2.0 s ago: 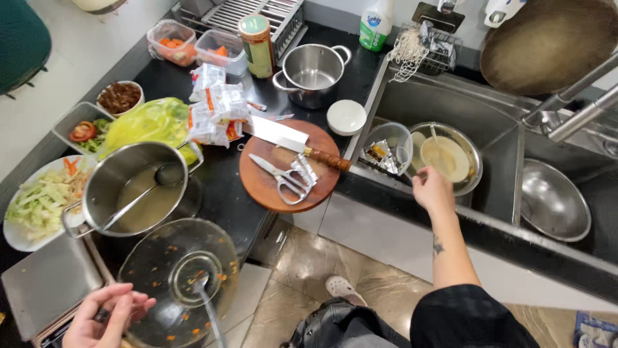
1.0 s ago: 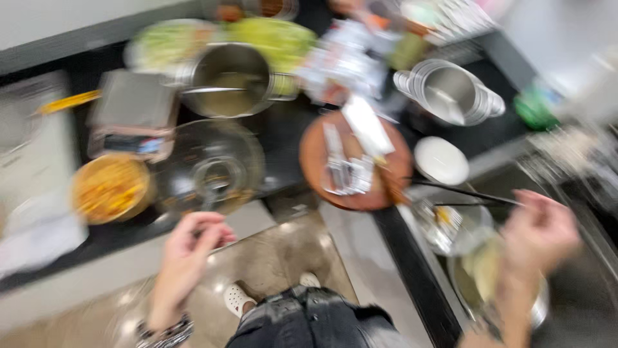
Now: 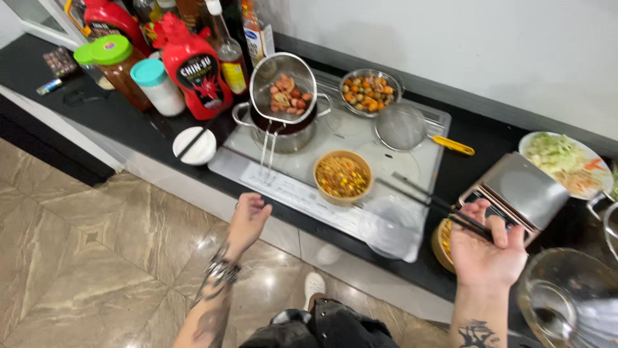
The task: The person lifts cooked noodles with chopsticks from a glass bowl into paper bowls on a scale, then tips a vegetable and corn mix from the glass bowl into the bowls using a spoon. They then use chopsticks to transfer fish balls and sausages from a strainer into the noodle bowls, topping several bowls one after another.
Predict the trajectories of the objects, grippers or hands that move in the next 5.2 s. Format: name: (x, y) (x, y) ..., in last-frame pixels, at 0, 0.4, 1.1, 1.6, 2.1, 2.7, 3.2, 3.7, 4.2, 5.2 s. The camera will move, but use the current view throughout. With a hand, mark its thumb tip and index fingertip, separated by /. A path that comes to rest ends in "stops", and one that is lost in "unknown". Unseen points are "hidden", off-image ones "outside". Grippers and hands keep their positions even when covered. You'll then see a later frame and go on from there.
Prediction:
pair of black chopsticks: (442, 208) (448, 164) (363, 180) (358, 196) (423, 246) (395, 235) (388, 196) (439, 236) (503, 319) (388, 184)
mesh strainer with wire handle: (283, 89) (285, 94) (294, 92) (294, 112) (323, 92) (322, 81) (358, 87) (406, 111) (432, 122) (372, 107)
small round red sausage: hidden (312, 117) (331, 146) (324, 164) (362, 168) (323, 174) (329, 160) stops
small round red sausage: hidden (319, 109) (333, 132) (342, 161) (348, 154) (336, 148) (353, 149) (388, 169) (449, 248) (454, 234)
pale yellow dumpling: hidden (297, 96) (331, 118) (344, 149) (354, 142) (342, 134) (360, 141) (383, 159) (393, 165) (356, 155)
pale yellow dumpling: (282, 99) (282, 99) (306, 120) (313, 143) (327, 125) (318, 120) (339, 126) (367, 142) (382, 150) (342, 142)
portion of pink sausage slices: (292, 104) (292, 104) (302, 126) (303, 147) (323, 131) (318, 124) (342, 130) (375, 150) (393, 159) (352, 147)
portion of pink sausage slices: (286, 89) (286, 89) (306, 104) (315, 128) (331, 112) (322, 106) (345, 111) (377, 129) (393, 138) (347, 128)
left hand: (274, 203)/(261, 190) (298, 167)/(290, 166) (289, 193)/(279, 190) (284, 205)/(273, 186) (296, 187)/(283, 169) (283, 189)/(270, 173) (297, 198)/(285, 180) (311, 207)/(301, 187) (322, 208)/(311, 189) (307, 219)/(292, 204)
right hand: (524, 222)/(502, 226) (521, 199)/(488, 207) (381, 189)/(369, 182) (372, 202)/(370, 200) (453, 248)/(427, 246) (437, 233)/(412, 239) (414, 197)/(399, 201) (493, 257)/(462, 253) (555, 337)/(524, 332) (406, 183)/(398, 186)

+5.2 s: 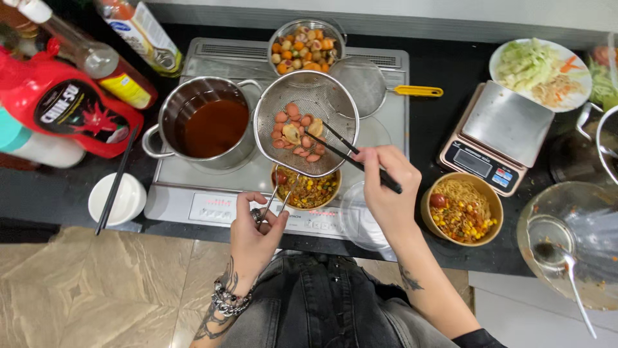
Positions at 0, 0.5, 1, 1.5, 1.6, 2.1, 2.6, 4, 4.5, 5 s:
pair of black chopsticks: (357, 159) (366, 158) (370, 190) (367, 184) (403, 214) (351, 181) (352, 196) (394, 170) (463, 190) (474, 269)
mesh strainer with wire handle: (306, 124) (283, 120) (253, 102) (233, 112) (297, 98) (246, 103) (255, 99) (354, 121) (356, 117) (345, 110)
pale yellow dumpling: (315, 129) (295, 119) (308, 167) (294, 165) (336, 171) (291, 162) (286, 184) hidden hidden hidden
pale yellow dumpling: (292, 133) (272, 134) (248, 120) (231, 129) (287, 115) (242, 119) (249, 116) (341, 132) (386, 128) (437, 213)
portion of pink sausage slices: (303, 148) (287, 146) (265, 131) (251, 138) (303, 130) (262, 130) (269, 127) (346, 145) (345, 142) (334, 135)
portion of pink sausage slices: (292, 118) (269, 118) (248, 105) (229, 116) (290, 100) (240, 105) (248, 101) (344, 116) (346, 118) (337, 113)
left hand: (283, 214)/(263, 204) (269, 213)/(245, 204) (257, 200)/(229, 190) (246, 205)/(217, 195) (269, 199)/(243, 182) (245, 201)/(217, 192) (249, 195)/(223, 184) (305, 206)/(286, 185) (304, 202)/(286, 179) (299, 193)/(279, 171)
right hand: (376, 154)/(369, 159) (405, 156)/(387, 165) (416, 185)/(397, 193) (410, 186)/(389, 192) (438, 211)/(412, 213) (393, 175)/(375, 183) (387, 180)/(370, 192) (417, 169)/(407, 172) (528, 205)/(507, 208) (500, 277)/(497, 280)

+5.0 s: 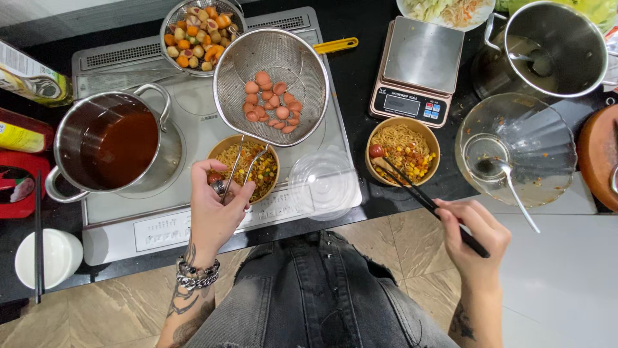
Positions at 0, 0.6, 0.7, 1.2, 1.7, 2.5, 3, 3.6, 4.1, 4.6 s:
pair of black chopsticks: (433, 207) (450, 210) (471, 209) (295, 139) (314, 147) (308, 177) (323, 170) (329, 171) (323, 180) (331, 180)
mesh strainer with wire handle: (271, 88) (263, 92) (257, 93) (239, 122) (258, 123) (264, 120) (268, 118) stops
portion of pink sausage slices: (277, 116) (270, 117) (266, 118) (247, 140) (262, 138) (254, 154) (259, 163) stops
portion of pink sausage slices: (265, 93) (256, 94) (248, 95) (224, 121) (239, 121) (252, 123) stops
left hand: (251, 185)/(225, 169) (244, 192)/(219, 176) (240, 195)/(218, 178) (225, 215)/(218, 209) (230, 210)/(224, 201) (224, 201)/(200, 176) (229, 196)/(206, 172) (229, 194)/(204, 171) stops
right hand: (456, 207)/(454, 211) (479, 200)/(461, 207) (501, 194)/(468, 202) (325, 134)/(310, 140) (324, 136)/(311, 144) (329, 171)/(315, 174) (344, 169)/(329, 172) (348, 169)/(333, 173) (350, 172)/(333, 178) (355, 171)/(337, 177)

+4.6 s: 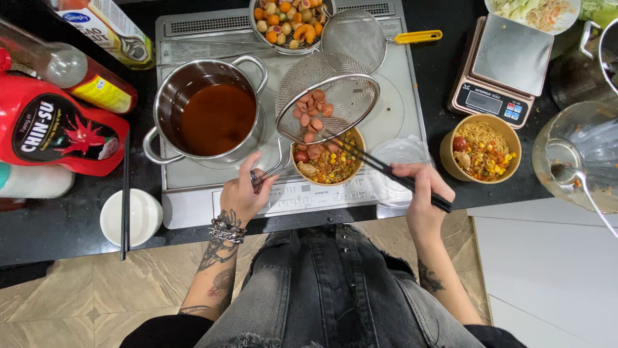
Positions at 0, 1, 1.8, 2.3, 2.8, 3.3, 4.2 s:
pair of black chopsticks: (388, 171) (405, 173) (393, 180) (376, 175) (456, 207) (454, 171) (459, 164)
mesh strainer with wire handle: (326, 103) (323, 93) (310, 73) (324, 72) (419, 96) (437, 105) (433, 86)
portion of pink sausage slices: (313, 106) (310, 99) (300, 85) (315, 88) (402, 103) (445, 118) (452, 108)
left hand: (276, 178)/(255, 152) (272, 173)/(252, 148) (267, 167)/(241, 140) (272, 166)/(248, 135) (335, 169)/(326, 132) (362, 168)/(357, 137) (366, 158)/(364, 130)
right hand: (416, 165)/(393, 170) (448, 171)/(421, 174) (419, 175)/(395, 175) (412, 187)/(392, 187) (486, 217)/(458, 204) (469, 183)/(461, 172) (467, 168)/(461, 163)

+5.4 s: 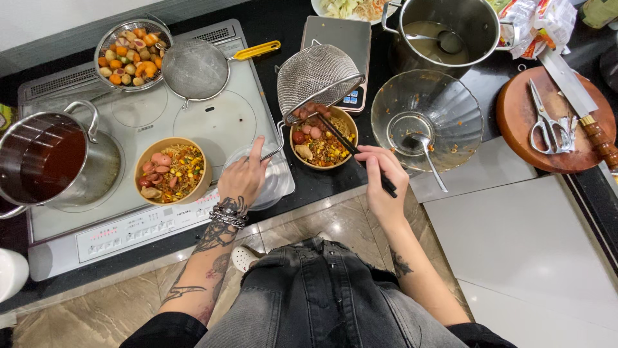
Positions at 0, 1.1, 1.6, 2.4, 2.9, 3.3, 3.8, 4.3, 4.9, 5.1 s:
pair of black chopsticks: (357, 155) (364, 153) (380, 133) (294, 144) (282, 123) (219, 65) (230, 62) (270, 101) (290, 131) (286, 128)
mesh strainer with wire handle: (320, 83) (316, 73) (165, 51) (88, 144) (87, 151) (63, 157) stops
paper bowl of noodles: (171, 171) (171, 171) (171, 171) (171, 171) (171, 171) (171, 171) (210, 175) (197, 159) (203, 159) (206, 159)
orange shrimp-shaped fish cake: (146, 69) (146, 69) (146, 69) (146, 69) (146, 69) (146, 69) (156, 71) (166, 115) (189, 140) (187, 138)
left hand: (269, 161)/(260, 136) (270, 155)/(252, 127) (192, 168)/(157, 155) (135, 205)/(108, 207) (126, 209)/(92, 212) (203, 208)/(197, 205) (225, 197)/(225, 203) (224, 192)/(227, 198) (209, 190)/(212, 193) (211, 187)/(212, 190)
right hand: (368, 151)/(357, 151) (392, 155)/(378, 157) (400, 129)/(383, 133) (324, 135)/(306, 144) (295, 109)/(285, 119) (224, 53)/(225, 63) (232, 35)/(228, 51) (286, 74)/(279, 93) (308, 107)/(300, 124) (305, 107)/(297, 124)

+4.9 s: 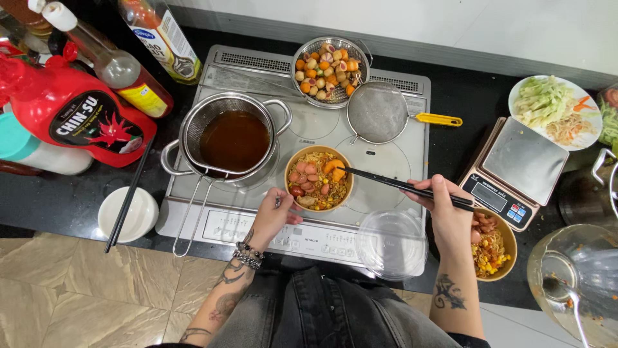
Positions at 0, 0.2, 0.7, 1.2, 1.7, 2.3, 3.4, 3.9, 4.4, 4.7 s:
pair of black chopsticks: (406, 188) (402, 183) (384, 173) (378, 89) (371, 75) (365, 79) (367, 101) (368, 98) (373, 100) (369, 103)
orange shrimp-shaped fish cake: (334, 167) (330, 163) (316, 157) (311, 163) stops
left hand: (290, 196)/(290, 200) (292, 194)/(290, 197) (293, 195)/(291, 197) (291, 196)/(288, 200) (291, 206)/(289, 209) (290, 207)/(288, 211) stops
right hand: (438, 177)/(418, 186) (435, 175)/(415, 184) (426, 159)/(402, 170) (401, 86)/(391, 93) (371, 64)/(363, 70) (371, 76)/(366, 76) (385, 92)/(372, 100) (383, 87)/(373, 90) (393, 89)/(380, 94) (386, 90)/(372, 96)

